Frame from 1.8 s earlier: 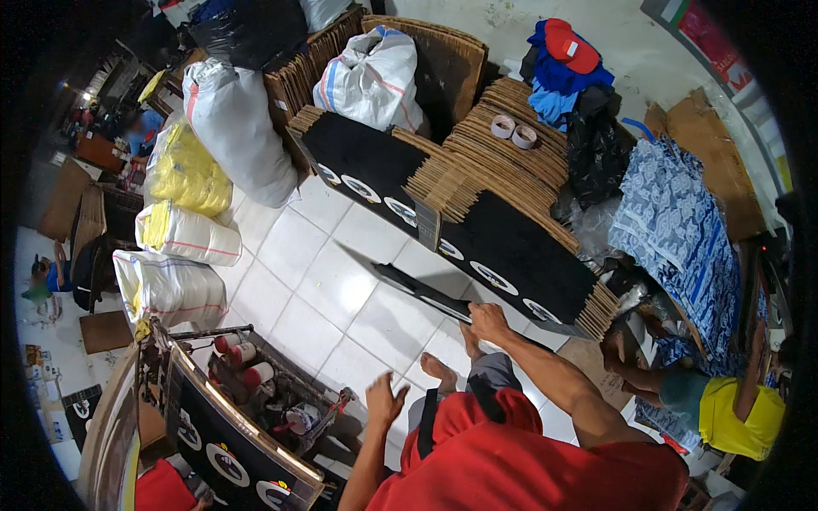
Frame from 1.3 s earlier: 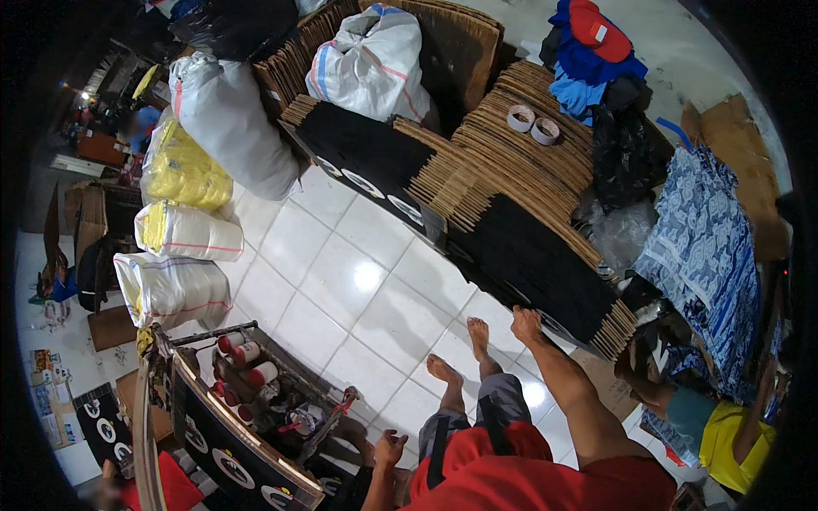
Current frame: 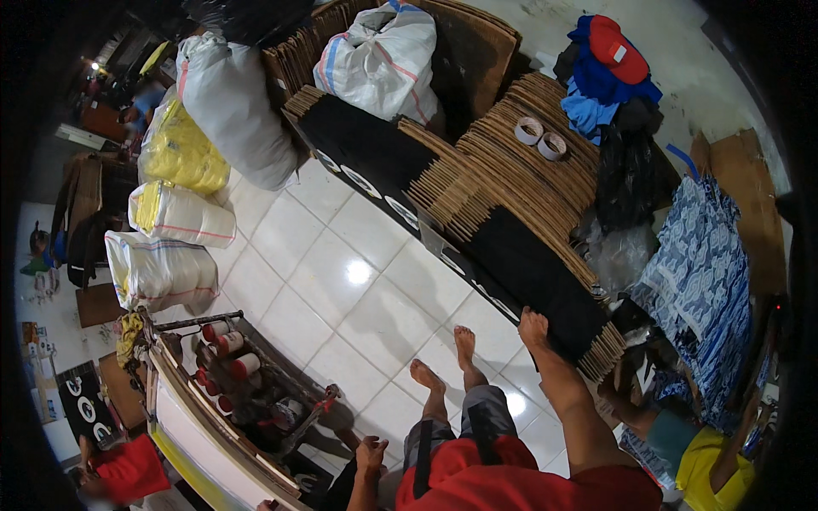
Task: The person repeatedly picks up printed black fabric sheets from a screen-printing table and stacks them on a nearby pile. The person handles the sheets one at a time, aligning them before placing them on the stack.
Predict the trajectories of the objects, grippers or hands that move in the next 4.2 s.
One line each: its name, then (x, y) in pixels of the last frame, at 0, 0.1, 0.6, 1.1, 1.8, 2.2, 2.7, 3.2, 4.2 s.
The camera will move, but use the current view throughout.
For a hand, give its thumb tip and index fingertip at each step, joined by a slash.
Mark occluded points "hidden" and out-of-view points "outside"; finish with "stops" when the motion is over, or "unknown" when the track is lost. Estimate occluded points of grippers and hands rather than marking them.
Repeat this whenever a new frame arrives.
board with black cat-print fabric: (498, 298) (499, 299) (495, 299) (446, 261) stops
left hand: (386, 442)/(375, 439) (386, 440)/(376, 437) (385, 433)/(374, 430) (370, 430)/(365, 429) (359, 418)/(358, 423) (378, 422)/(376, 425) (400, 406)/(404, 411) (406, 403)/(413, 409) (404, 414)/(413, 418)
right hand: (526, 319)/(528, 311) (527, 319)/(529, 311) (509, 334)/(510, 328) (490, 388)/(491, 380) (491, 399)/(493, 395) (502, 352)/(506, 349) (460, 269)/(462, 264) (456, 291)/(459, 286) (446, 287)/(448, 288)

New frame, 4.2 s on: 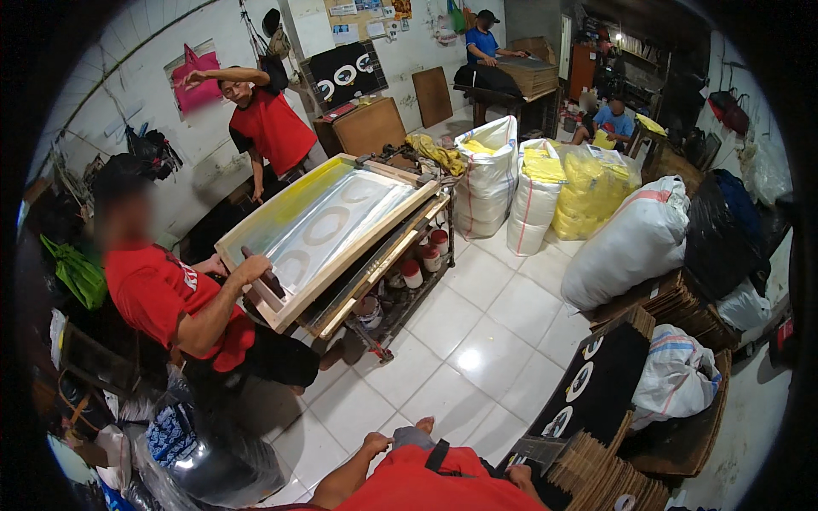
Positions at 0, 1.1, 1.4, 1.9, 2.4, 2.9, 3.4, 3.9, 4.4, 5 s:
board with black cat-print fabric: hidden hidden hidden hidden (337, 235) (374, 256) (484, 287) (553, 291) (538, 334) (498, 382)
left hand: (395, 440)/(388, 446) (375, 373)/(371, 377) (372, 390)/(368, 394) (322, 347)/(321, 349) (308, 321)/(307, 326) (279, 325)/(273, 325) (387, 216)/(379, 207) (509, 98)/(489, 111) (589, 260)/(579, 230) (510, 343)/(514, 320)
right hand: (508, 470)/(506, 471) (490, 445)/(488, 446) (499, 444)/(495, 444) (470, 396)/(471, 397) (366, 260)/(365, 259) (424, 316)/(425, 306) (535, 449)/(541, 427) (538, 476)/(549, 450) (626, 400)/(647, 365) (531, 399)/(540, 397)

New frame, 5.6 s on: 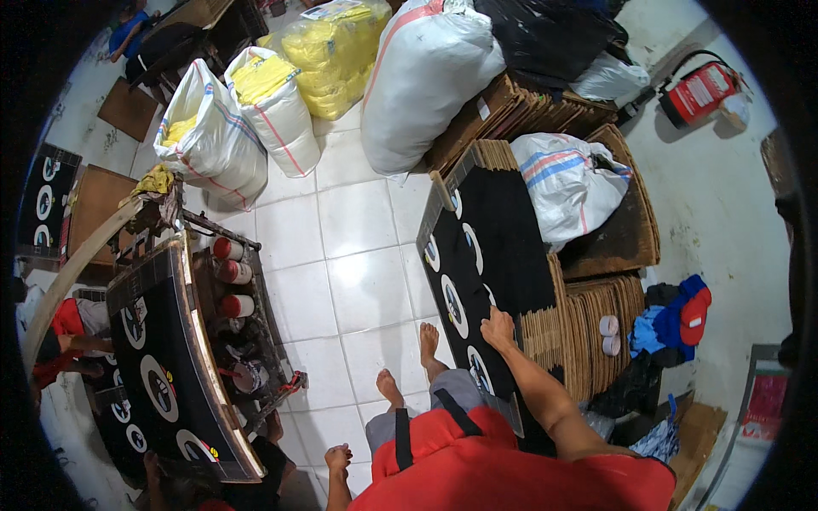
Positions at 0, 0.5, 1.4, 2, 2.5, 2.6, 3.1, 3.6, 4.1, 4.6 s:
board with black cat-print fabric: (456, 304) (465, 257) (469, 238) stops
left hand: (350, 444)/(347, 447) (387, 427)/(384, 428) (369, 428)/(368, 431) (370, 426)/(368, 428) (370, 418)/(367, 420) (366, 417)/(363, 418) (344, 428)/(344, 430) (355, 407)/(354, 406) (403, 413)/(400, 416) (413, 416)/(410, 421)
right hand: (488, 320)/(493, 310) (494, 274)/(501, 267) (494, 259)/(499, 255) (493, 256)/(499, 253) (523, 261)/(533, 260) (536, 285)/(543, 286) (482, 403)/(487, 403) (484, 383)/(487, 384) (505, 364)/(507, 363) (504, 335)/(505, 337)

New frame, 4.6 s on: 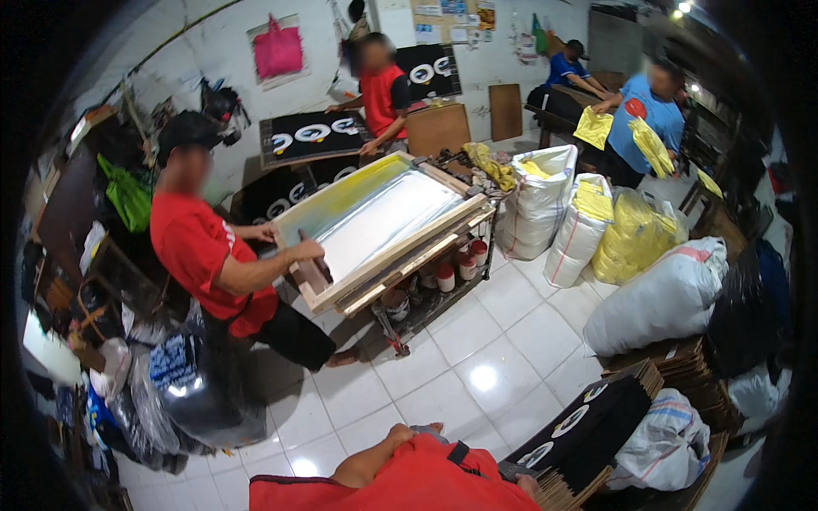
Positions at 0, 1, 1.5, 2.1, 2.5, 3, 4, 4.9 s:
left hand: (418, 434)/(408, 436) (347, 277)/(338, 281) (365, 292)/(356, 299) (392, 372)/(383, 378) (386, 422)/(379, 430) (400, 379)/(396, 383) (405, 405)/(399, 410) (402, 397)/(398, 402)
right hand: (518, 476)/(516, 479) (514, 465)/(512, 468) (514, 473)/(516, 473) (513, 471)/(513, 472) (514, 456)/(512, 455) (506, 445)/(508, 446) (508, 444)/(506, 443) (507, 430)/(502, 431)

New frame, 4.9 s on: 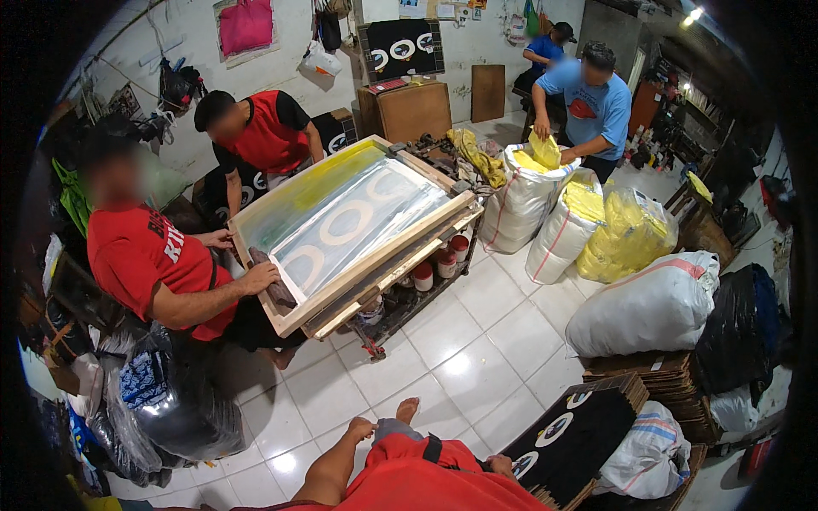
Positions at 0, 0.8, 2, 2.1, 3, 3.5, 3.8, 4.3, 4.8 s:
left hand: (378, 427)/(374, 432) (375, 420)/(372, 425) (385, 423)/(380, 429) (386, 425)/(381, 432) (391, 420)/(387, 424) (390, 427)/(386, 432) (389, 428)/(386, 431) (389, 427)/(385, 431) (358, 395)/(357, 397)
right hand: (490, 459)/(485, 460) (489, 444)/(485, 443) (495, 447)/(491, 446) (498, 446)/(494, 445) (495, 444)/(491, 444) (497, 446)/(493, 445) (496, 447)/(493, 447) (497, 446)/(492, 447) (487, 435)/(484, 433)

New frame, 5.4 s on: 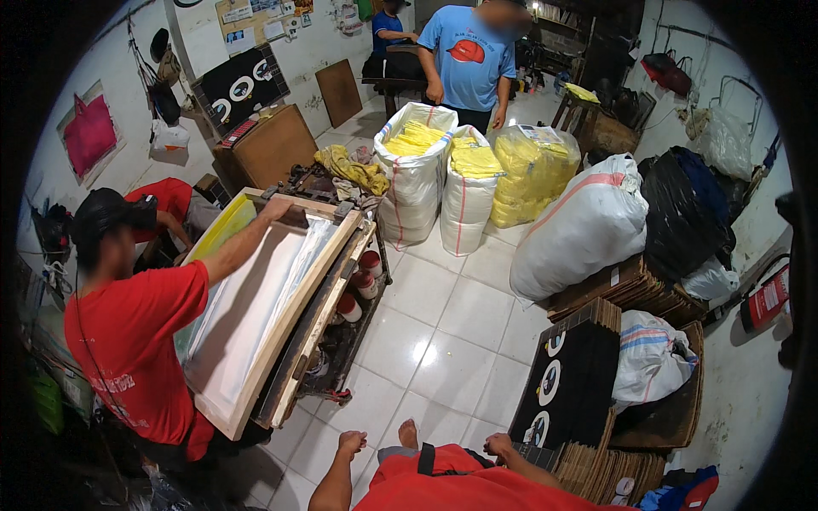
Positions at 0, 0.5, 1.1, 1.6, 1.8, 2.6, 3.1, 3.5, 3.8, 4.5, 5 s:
board with black cat-print fabric: hidden hidden (284, 346) (247, 293) (245, 286) (379, 363) (474, 373) (485, 451) (451, 499) (446, 503) outside
left hand: (366, 435)/(365, 437) (374, 453)/(373, 458) (321, 438)/(323, 438) (251, 419)/(254, 424) (249, 417)/(252, 425) (245, 408)/(238, 399) (292, 187)/(267, 199) outside/(337, 442) outside outside outside
right hand: (487, 441)/(484, 441) (489, 435)/(486, 434) (488, 435)/(485, 434) (321, 363)/(321, 360) (291, 318)/(286, 316) (472, 475)/(475, 461) outside outside outside unknown

